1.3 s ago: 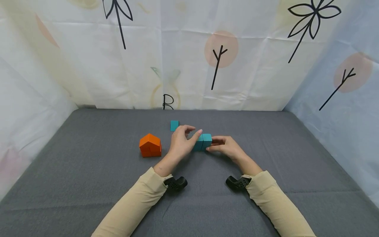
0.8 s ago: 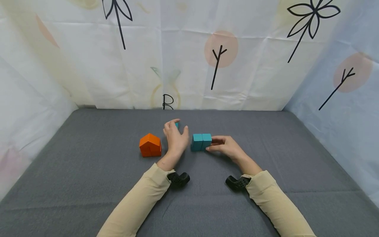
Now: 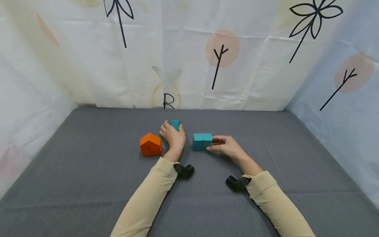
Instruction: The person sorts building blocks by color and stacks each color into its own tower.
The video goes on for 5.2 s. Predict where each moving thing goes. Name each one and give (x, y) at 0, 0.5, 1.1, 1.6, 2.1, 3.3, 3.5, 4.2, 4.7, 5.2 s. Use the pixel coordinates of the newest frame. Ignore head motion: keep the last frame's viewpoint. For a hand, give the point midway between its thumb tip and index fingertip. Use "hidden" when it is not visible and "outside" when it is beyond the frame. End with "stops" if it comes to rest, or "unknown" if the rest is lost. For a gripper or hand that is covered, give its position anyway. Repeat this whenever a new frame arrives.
teal triangular block: (175, 124) (175, 124) (174, 123) (175, 125) (182, 124) (200, 125) (202, 127) (203, 132) (202, 134) hidden
left hand: (172, 122) (172, 122) (172, 124) (173, 124) (181, 122) (198, 125) (200, 127) (203, 132) (203, 134) unknown

